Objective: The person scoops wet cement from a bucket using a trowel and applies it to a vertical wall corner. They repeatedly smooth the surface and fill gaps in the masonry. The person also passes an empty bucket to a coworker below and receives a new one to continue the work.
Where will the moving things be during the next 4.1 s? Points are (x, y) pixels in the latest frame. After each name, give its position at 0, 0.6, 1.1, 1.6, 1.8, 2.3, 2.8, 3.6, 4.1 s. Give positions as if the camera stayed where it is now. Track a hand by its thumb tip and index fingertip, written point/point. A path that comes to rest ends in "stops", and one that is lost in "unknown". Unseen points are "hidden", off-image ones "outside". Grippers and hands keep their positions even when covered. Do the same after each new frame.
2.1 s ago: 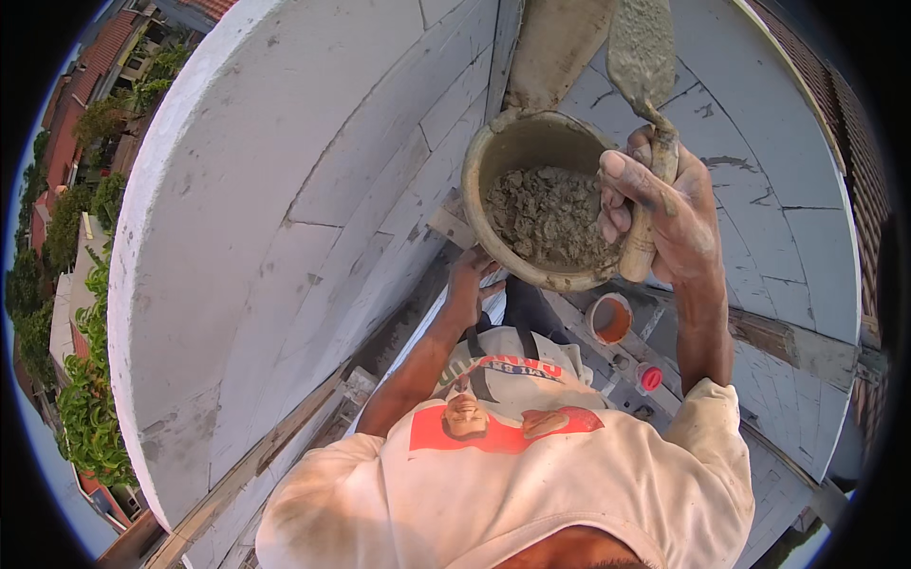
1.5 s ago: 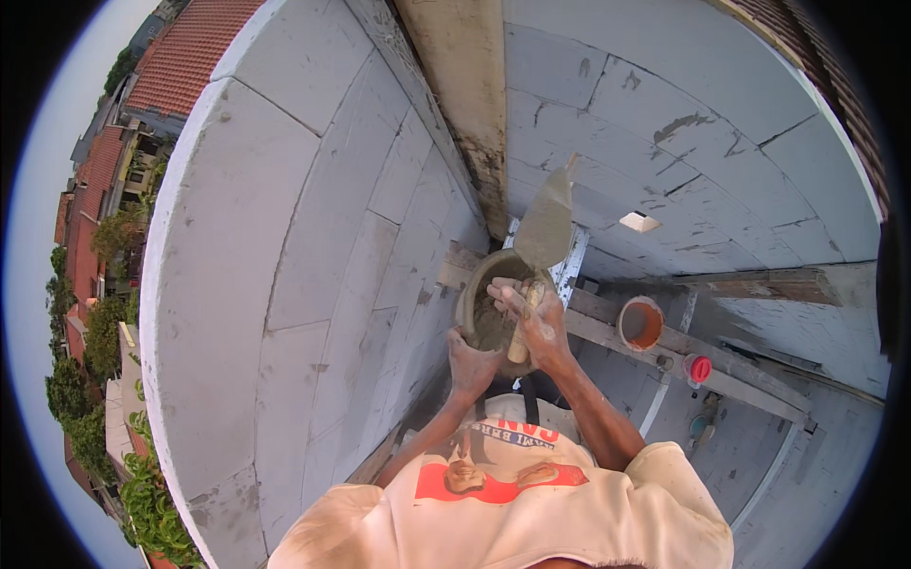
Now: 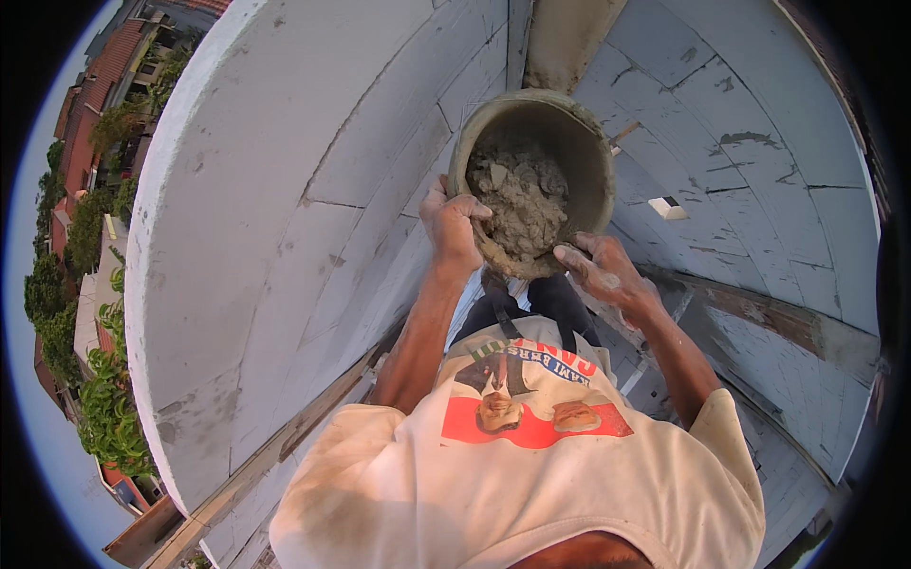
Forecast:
pointed trowel with wooden handle: (538, 235) hidden (639, 41) (583, 159) (587, 171) (596, 166) (578, 187) hidden hidden
pale cement-coated bucket: (531, 185) (525, 176) (543, 178) (564, 148) (566, 154) (574, 144) (581, 131) (587, 116) (551, 130)
left hand: (481, 205)/(472, 180) (490, 205)/(478, 191) (510, 202)/(496, 192) (532, 158)/(515, 146) (528, 163)/(517, 145) (531, 169)/(516, 158) (539, 154)/(521, 132) (537, 128)/(531, 119) (511, 152)/(497, 145)

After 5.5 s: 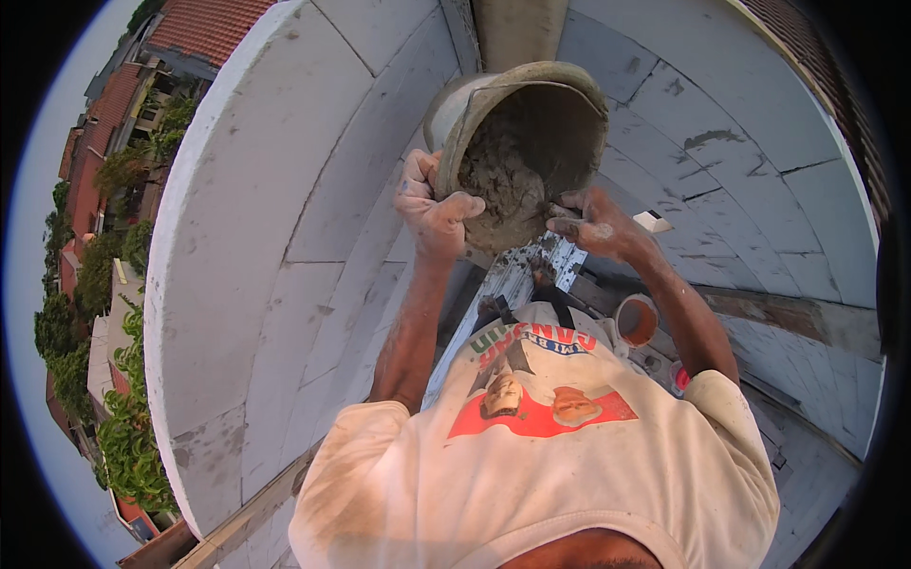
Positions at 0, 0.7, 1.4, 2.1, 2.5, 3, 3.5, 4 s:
pointed trowel with wooden handle: (530, 202) (576, 26) outside (560, 132) (550, 156) (584, 131) (550, 197) (555, 173)
pale cement-coated bucket: (518, 156) (504, 164) (499, 180) (533, 141) (518, 140) (529, 138) (551, 144) (538, 120)
left hand: (476, 200)/(442, 190) (460, 190)/(441, 180) (463, 204)/(444, 195) (472, 158)/(447, 145) (473, 162)/(445, 154) (496, 178)/(466, 173) (497, 191)/(457, 171) (466, 127)/(461, 135)
right hand: (556, 228)/(562, 226) (640, 45)/(622, 56) outside (600, 187)/(583, 149) (597, 204)/(584, 172) (609, 186)/(607, 158) (577, 230)/(583, 221) (580, 205)/(578, 210)

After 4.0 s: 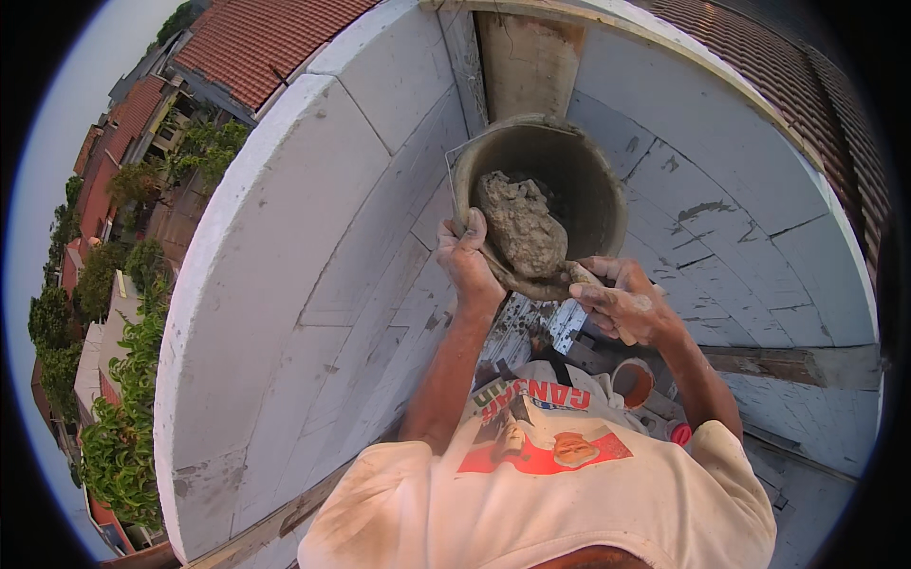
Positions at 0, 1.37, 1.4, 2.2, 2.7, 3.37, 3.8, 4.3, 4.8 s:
pointed trowel with wooden handle: (552, 259) outside outside (561, 192) (552, 212) (568, 227) (552, 253) (585, 123) outside
pale cement-coated bucket: (539, 206) (510, 256) (512, 254) (539, 206) (535, 202) (545, 197) (547, 209) (502, 233) (490, 316)
left hand: (473, 212)/(468, 217) (479, 276)/(462, 274) (479, 274)/(462, 272) (491, 217)/(472, 205) (499, 222)/(481, 215) (525, 241)/(504, 232) (520, 241)/(501, 233) (468, 249)/(457, 256) (469, 317)/(456, 315)
right hand: (574, 290)/(572, 292) outside unknown

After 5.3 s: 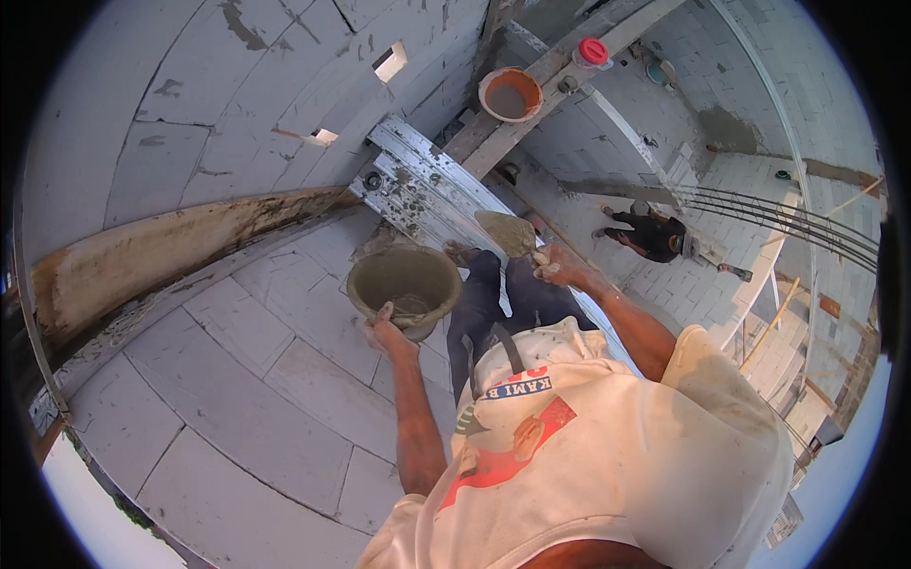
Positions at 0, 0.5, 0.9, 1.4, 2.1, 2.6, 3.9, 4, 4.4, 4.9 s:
pointed trowel with wooden handle: (521, 245) (574, 356) (564, 360) (544, 357) (508, 375) (495, 380) (564, 367) (565, 364) (569, 324) (536, 310)
pale cement-coated bucket: (404, 289) (501, 219) (538, 225) (567, 172) (518, 156) stops
cement-coated bucket with wire handle: hidden (653, 207) (653, 207) (653, 207) (653, 207) (624, 238) (470, 183) (456, 187) (439, 191) hidden
left hand: (390, 304)/(380, 307) (485, 232)/(474, 228) (524, 235)/(517, 230) (550, 180)/(537, 178) (561, 224)/(551, 214) (584, 226)/(572, 223) (406, 188)/(403, 191) (397, 189)/(394, 195) (398, 186)/(379, 165) (568, 233)/(566, 222)
right hand: (538, 276)/(540, 268) (567, 373)/(566, 372) (556, 379)/(554, 378) (532, 368)/(530, 368) (500, 383)/(497, 383) (491, 386)/(476, 388) (556, 380)/(555, 382) (556, 376)/(555, 376) (558, 329)/(555, 330) (528, 313)/(522, 311)

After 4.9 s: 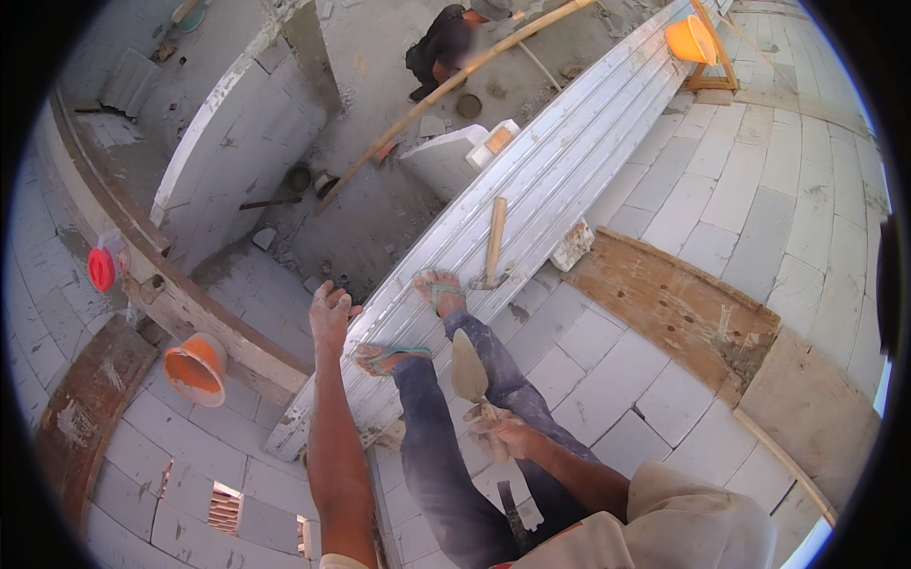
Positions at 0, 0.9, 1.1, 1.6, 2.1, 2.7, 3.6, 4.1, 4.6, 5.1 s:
pointed trowel with wooden handle: (474, 387) (473, 384) (474, 380) (474, 379) (478, 374) (505, 352) (486, 353) (486, 354) (475, 354) (468, 369)
cement-coated bucket with wire handle: (443, 79) (443, 79) (443, 79) (443, 79) (443, 79) (368, 172) (440, 211) (558, 179) stops
left hand: (346, 297)/(332, 283) (379, 276)/(367, 262) (369, 281)/(359, 269) (364, 279)/(352, 268) (376, 242)/(362, 240) (370, 173)/(363, 187) (446, 199)/(446, 225) (606, 191)/(580, 195) (558, 194)/(534, 182) (347, 297)/(342, 300)
right hand: (473, 427)/(470, 418) (470, 428)/(463, 417) (472, 433)/(464, 416) (474, 429)/(470, 419) (479, 423)/(477, 411) (512, 394)/(508, 388) (473, 393)/(469, 388) (473, 390)/(467, 389) (465, 394)/(458, 392) (460, 416)/(461, 408)

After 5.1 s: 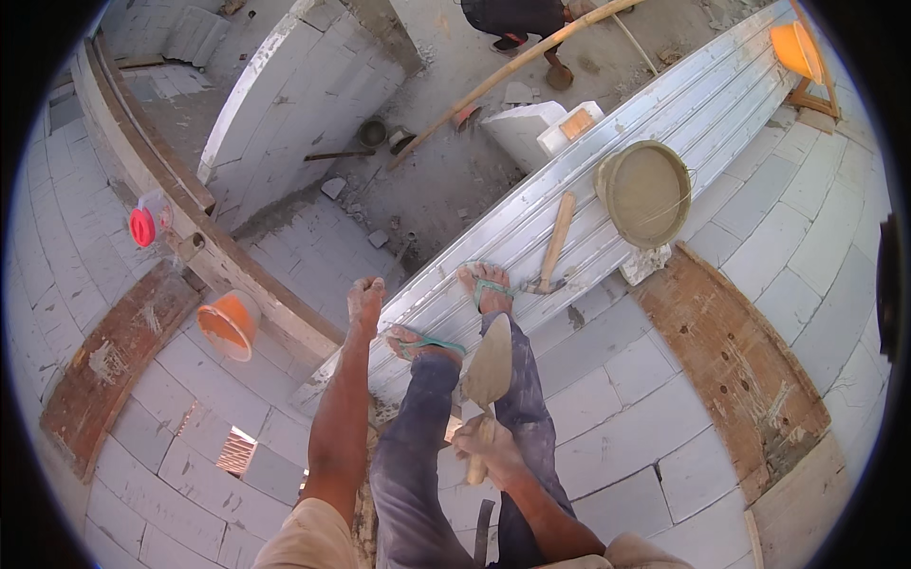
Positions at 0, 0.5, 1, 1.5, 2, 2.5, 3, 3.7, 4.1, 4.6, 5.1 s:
pointed trowel with wooden handle: (485, 391) (485, 392) (486, 396) (487, 396) (496, 397) (525, 393) (538, 395) (617, 425) (577, 411) (452, 477) (254, 527)
cement-coated bucket with wire handle: (559, 78) (559, 78) (559, 78) (559, 78) (559, 78) (382, 190) (384, 254) (517, 265) (517, 266) (517, 266) hidden
left hand: (381, 280)/(378, 280) (397, 308)/(396, 304) (388, 292)/(384, 288) (395, 270)/(390, 264) (399, 216)/(390, 217) (357, 179)/(369, 179) (383, 253)/(390, 282) (566, 317)/(545, 317) (463, 388)/(439, 361) (454, 515)/(437, 486) outside/(377, 528)
right hand: (461, 441)/(467, 430) (469, 442)/(477, 432) (467, 449)/(476, 435) (470, 445)/(479, 431) (479, 447)/(486, 433) (498, 459)/(507, 441) (515, 443)/(522, 428) (594, 463)/(601, 454) (572, 450)/(584, 447) (533, 366)/(540, 353) (269, 539)/(289, 521)

